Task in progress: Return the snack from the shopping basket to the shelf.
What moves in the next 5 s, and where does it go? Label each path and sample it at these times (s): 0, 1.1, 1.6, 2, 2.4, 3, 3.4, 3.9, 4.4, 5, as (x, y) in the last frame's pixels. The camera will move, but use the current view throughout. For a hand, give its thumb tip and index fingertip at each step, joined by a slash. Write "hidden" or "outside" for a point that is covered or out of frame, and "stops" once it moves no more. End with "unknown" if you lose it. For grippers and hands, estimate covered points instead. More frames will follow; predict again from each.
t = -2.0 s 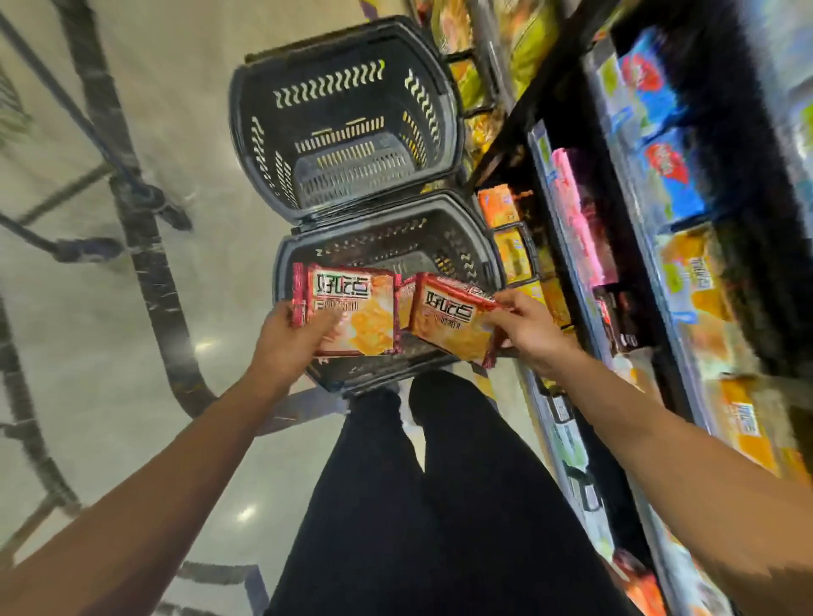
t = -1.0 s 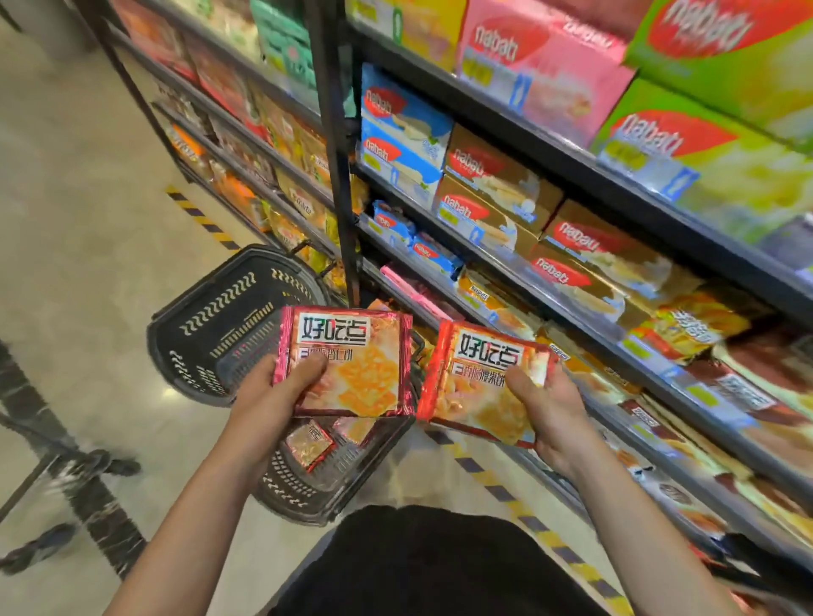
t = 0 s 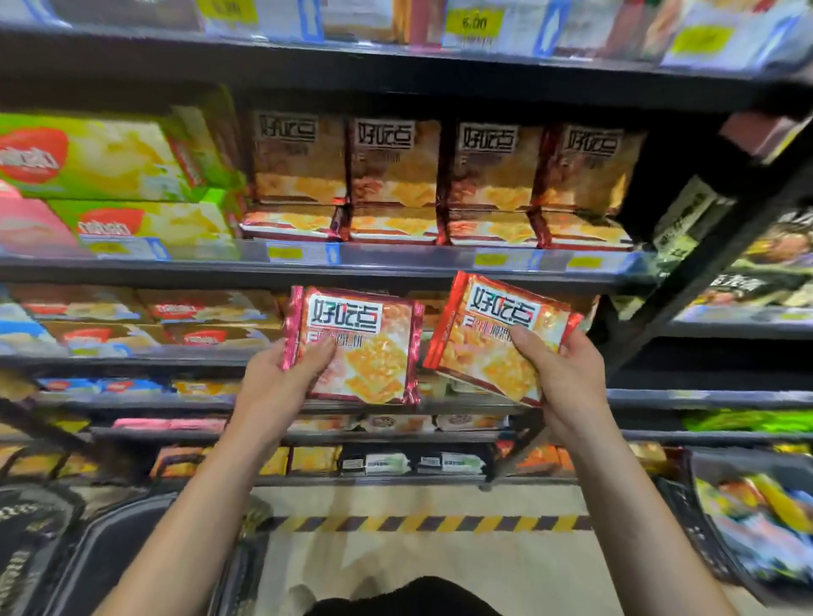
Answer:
orange-edged biscuit packet: (500, 339) (323, 178) (297, 170) (296, 174) (290, 167) stops
pink-edged biscuit packet: (354, 347) (284, 303) (282, 300) (281, 299) (281, 298) (278, 284) (276, 248) (392, 201) (401, 176) (399, 178)
left hand: (330, 338)/(336, 349) (262, 286)/(261, 295) (251, 277)/(264, 274) (251, 275)/(263, 272) (250, 273)/(263, 271) (238, 252)/(255, 224) (225, 221)/(239, 207) (304, 216)/(305, 187) (318, 249)/(316, 217) (313, 250)/(315, 225)
right hand: (509, 332)/(521, 322) (326, 161)/(363, 170) (316, 179)/(329, 202) (298, 209)/(336, 201) (290, 190)/(329, 194) (315, 196)/(336, 208) (318, 227)/(359, 192) (399, 198)/(447, 164) (382, 187)/(408, 201) (367, 202)/(402, 210)

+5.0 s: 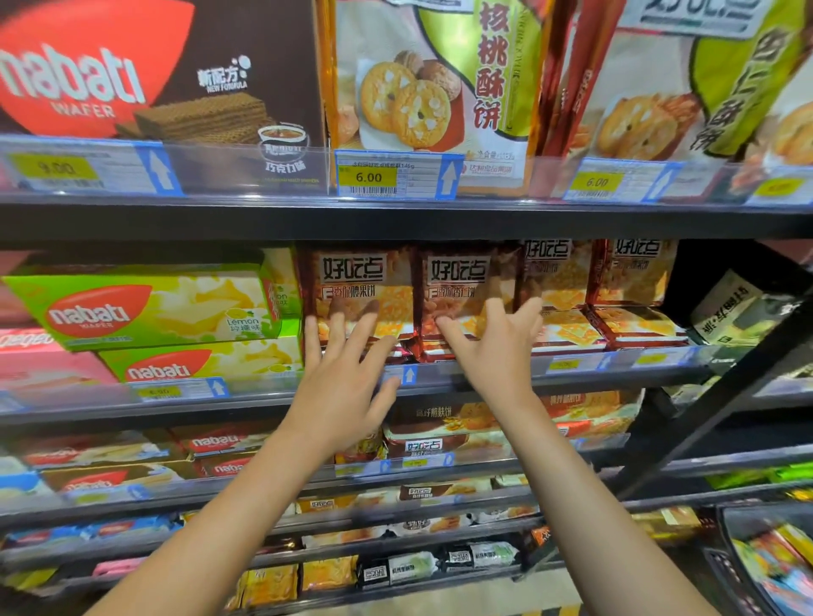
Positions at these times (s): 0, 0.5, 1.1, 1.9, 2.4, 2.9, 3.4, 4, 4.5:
left hand: (393, 375)/(384, 342) (406, 377)/(400, 326) (403, 405)/(376, 357) outside outside outside outside outside outside
right hand: (442, 319)/(477, 324) (456, 307)/(481, 308) (449, 365)/(467, 314) outside outside outside outside outside outside

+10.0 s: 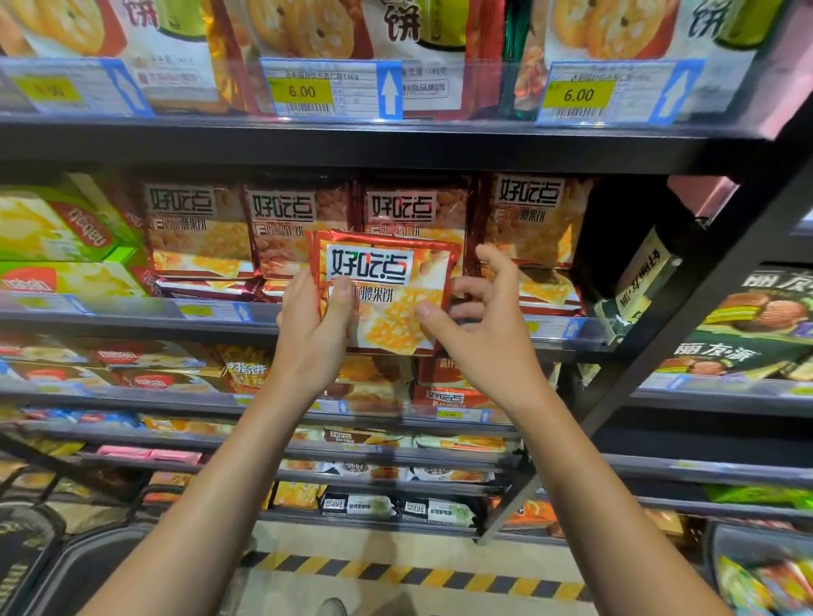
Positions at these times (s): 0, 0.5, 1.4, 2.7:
orange-edged biscuit packet: (384, 293) (506, 267) (534, 236) (523, 233)
left hand: (340, 267)/(354, 253) (386, 268)/(361, 250) (383, 276)/(354, 251) (343, 281)/(328, 249)
right hand: (417, 306)/(472, 248) (523, 281)/(574, 254) (564, 254)/(585, 251) (470, 283)/(509, 259)

